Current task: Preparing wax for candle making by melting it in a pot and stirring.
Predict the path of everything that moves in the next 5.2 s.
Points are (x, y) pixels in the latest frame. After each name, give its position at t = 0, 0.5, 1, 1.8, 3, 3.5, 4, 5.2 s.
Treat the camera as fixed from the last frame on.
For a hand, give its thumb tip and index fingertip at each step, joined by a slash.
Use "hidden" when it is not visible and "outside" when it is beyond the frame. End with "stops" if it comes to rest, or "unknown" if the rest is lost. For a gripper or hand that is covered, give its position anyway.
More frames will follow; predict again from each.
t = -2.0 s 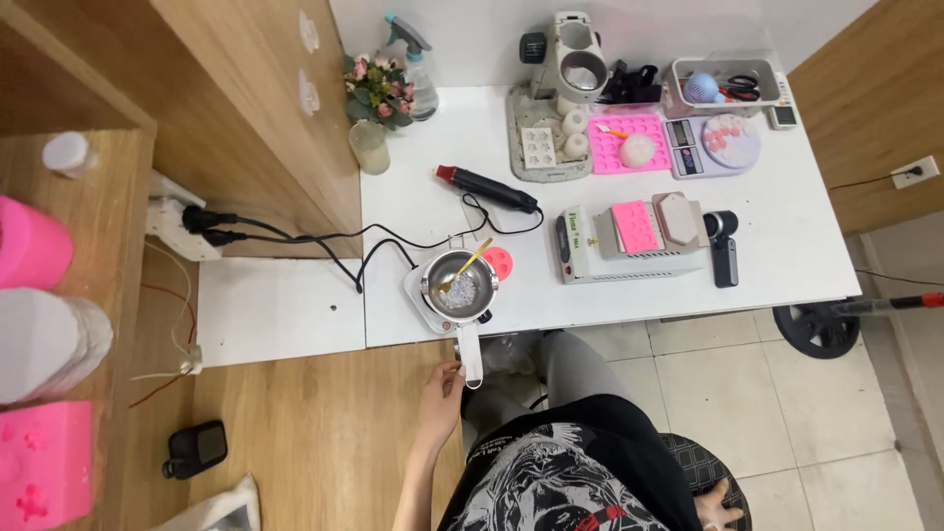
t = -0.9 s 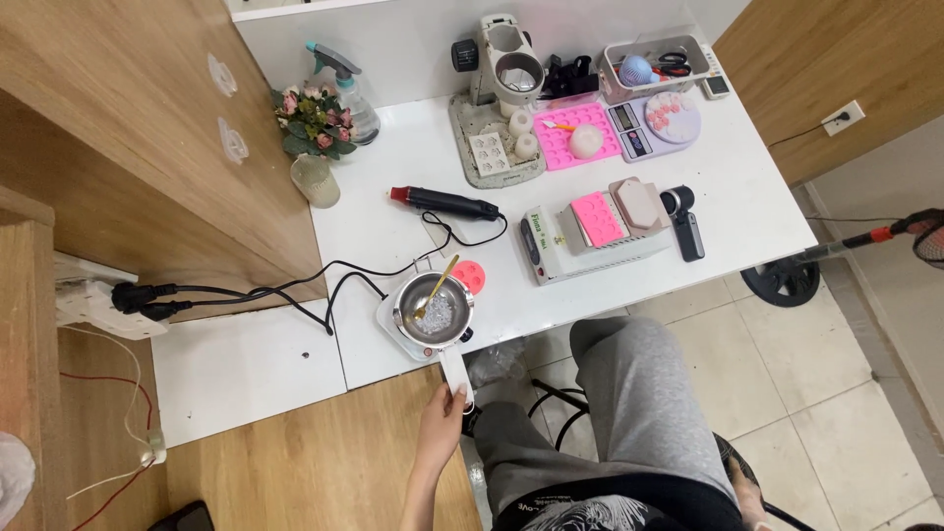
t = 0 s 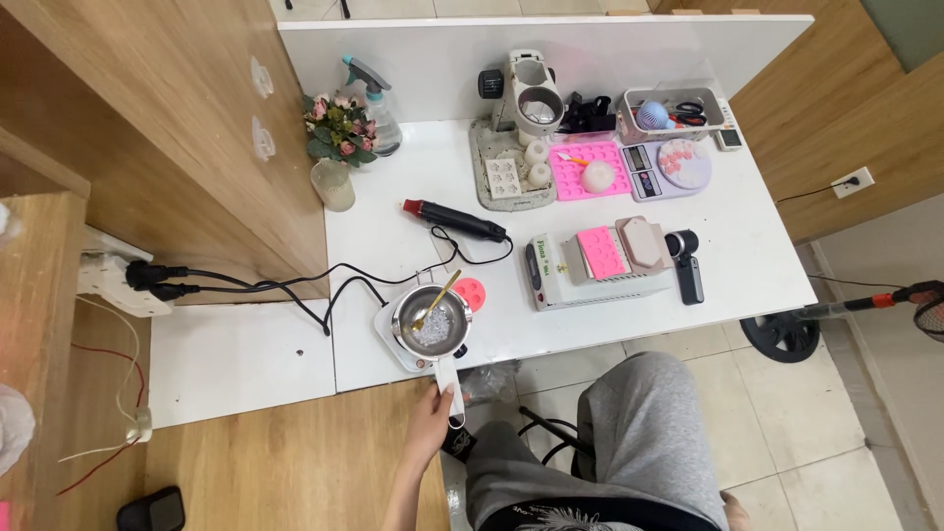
steel melting pot with white handle: (432, 324) (431, 322) (425, 320) (420, 335) (417, 331) stops
small gold spoon: (435, 301) (435, 301) (435, 301) (435, 301) (433, 321) (421, 329) (422, 320) (412, 325)
right hand: (697, 495)/(720, 480) (689, 486)/(716, 474) (701, 442)/(706, 437) (443, 296)/(454, 277) (436, 304)/(440, 309) (433, 310)/(432, 315) (435, 314)/(435, 312) (419, 322)/(419, 317)

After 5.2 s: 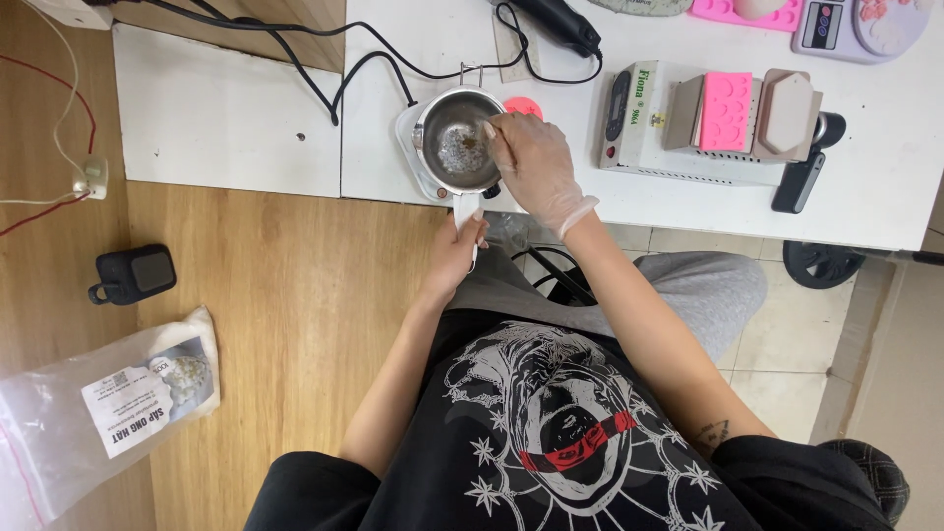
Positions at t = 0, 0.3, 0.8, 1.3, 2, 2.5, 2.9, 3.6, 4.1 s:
steel melting pot with white handle: (463, 145) (461, 145) (464, 146) (467, 147) (468, 148) (469, 144) (471, 142) (477, 144) (486, 149)
small gold spoon: (481, 137) (473, 125) (485, 126) (484, 133) (493, 135) (494, 145) (499, 139) (510, 145) (509, 141)
left hand: (477, 212)/(484, 221) (476, 211)/(484, 222) (475, 214)/(480, 226) (473, 216)/(478, 225) (469, 216)/(472, 227) (464, 222)/(461, 218) (454, 225)/(448, 214) (448, 228)/(452, 221) (457, 231)/(463, 226)
right hand: (492, 135)/(492, 128) (492, 105)/(488, 118) (510, 101)/(501, 113) (510, 105)/(500, 117) (514, 113)/(506, 124) (518, 124)/(510, 138) (519, 132)/(512, 134) (541, 138)/(527, 134) (546, 119)/(524, 130)

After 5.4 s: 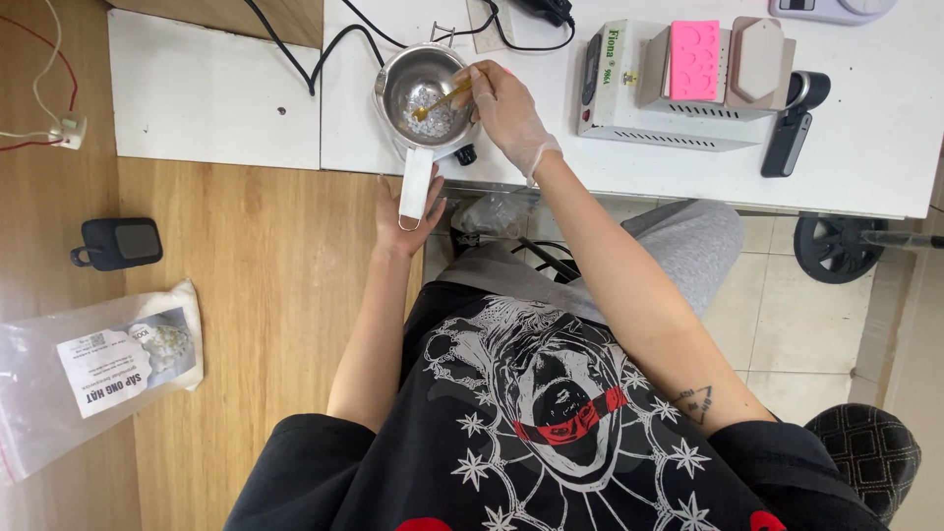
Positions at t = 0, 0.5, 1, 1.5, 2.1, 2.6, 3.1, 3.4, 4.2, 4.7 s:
small gold spoon: (444, 99) (441, 91) (438, 85) (442, 96) (455, 102) (453, 87) (451, 93) (442, 84) (446, 60) (451, 65)
left hand: (380, 176)/(425, 165) (377, 177)/(422, 170) (402, 192)/(421, 186) (384, 178)/(389, 177) (362, 168)/(387, 172) (350, 170)/(362, 165) (349, 173)/(367, 203) (353, 173)/(360, 181) (356, 179)/(363, 188) (356, 181)/(364, 188)
right hand: (475, 70)/(459, 83) (465, 60)/(452, 76) (466, 52)/(452, 66) (470, 61)/(457, 74) (470, 63)/(463, 78) (475, 54)/(463, 67) (470, 63)/(463, 77) (472, 60)/(455, 66) (472, 38)/(458, 43) (477, 40)/(462, 44)

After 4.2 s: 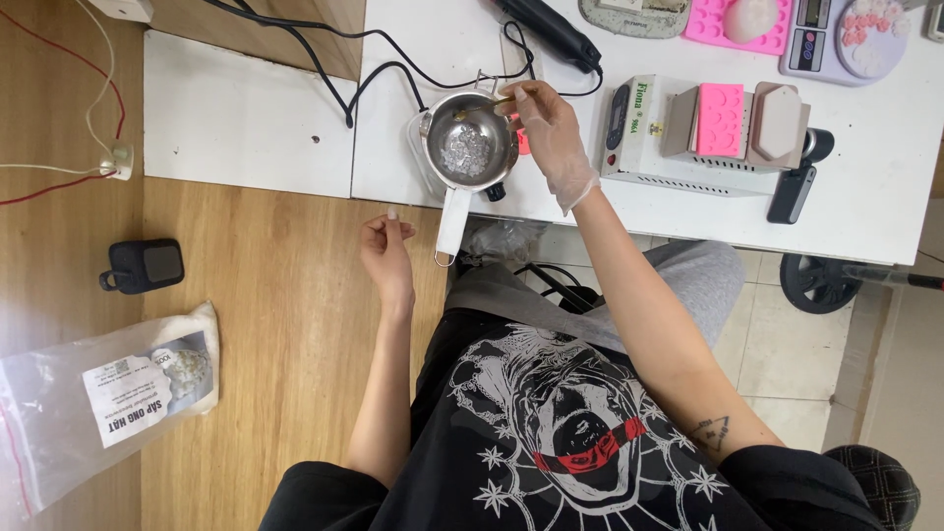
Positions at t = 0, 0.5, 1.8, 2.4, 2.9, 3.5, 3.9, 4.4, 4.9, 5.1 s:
small gold spoon: (485, 105) (490, 109) (481, 125) (481, 125) (481, 125) (468, 131) (523, 112) (518, 126) stops
left hand: (391, 213)/(396, 221) (391, 216)/(397, 222) (399, 216)/(404, 224) (396, 227)/(402, 232) (403, 233)/(408, 234) (415, 228)/(421, 229) (417, 222)/(423, 224) (419, 217)/(424, 219) (407, 213)/(424, 234) (400, 213)/(422, 225)
right hand: (519, 91)/(503, 93) (523, 93)/(507, 94) (523, 175)/(514, 177) (503, 191)/(484, 207) (536, 98)/(526, 101) (487, 115)/(478, 117) (560, 96)/(542, 99) (556, 116)/(535, 119) stops

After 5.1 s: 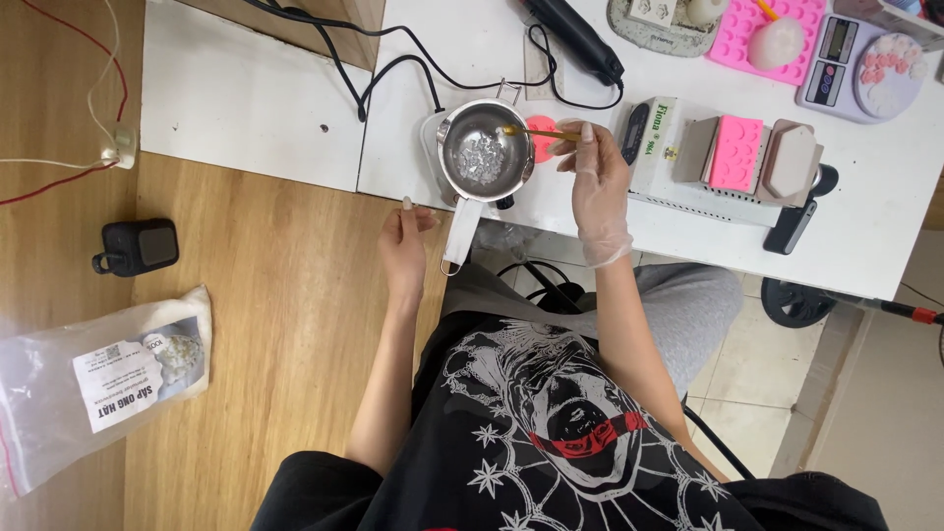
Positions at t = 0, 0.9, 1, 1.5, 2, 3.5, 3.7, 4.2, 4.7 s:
small gold spoon: (540, 133) (547, 137) (545, 138) (539, 140) (509, 151) (525, 162) (520, 167) (525, 163) (522, 156)
left hand: (406, 205)/(427, 218) (375, 210)/(424, 213) (365, 214)/(422, 203) (387, 211)/(414, 240) (458, 220)/(459, 216) (480, 223)/(482, 240) stops
right hand: (586, 128)/(562, 130) (598, 142)/(570, 139) (595, 143)/(570, 141) (587, 147)/(561, 144) (541, 160)/(530, 154) (532, 212)/(524, 176) (526, 215)/(517, 180) (531, 211)/(521, 179) (533, 204)/(526, 169)

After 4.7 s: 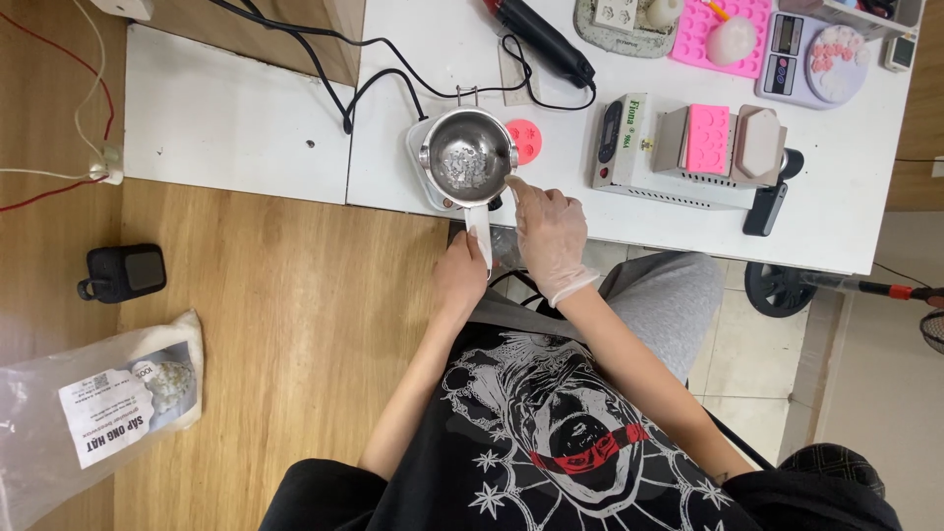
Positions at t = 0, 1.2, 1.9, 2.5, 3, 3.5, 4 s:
steel melting pot with white handle: (469, 158) (472, 160) (483, 161) stops
small gold spoon: (507, 167) (502, 165) (495, 149) (503, 140) (497, 141) (490, 152) (484, 165)
left hand: (473, 232)/(474, 248) (471, 229)/(475, 246) (453, 227)/(451, 241) (442, 214)/(434, 225) (442, 212)/(431, 222) (428, 203)/(419, 214) (429, 207)/(420, 217)
right hand: (522, 210)/(513, 176) (522, 183)/(516, 165) (518, 162)/(507, 149) (525, 147)/(516, 138) (518, 148)/(509, 140) (517, 146)/(509, 149) (512, 153)/(502, 160)

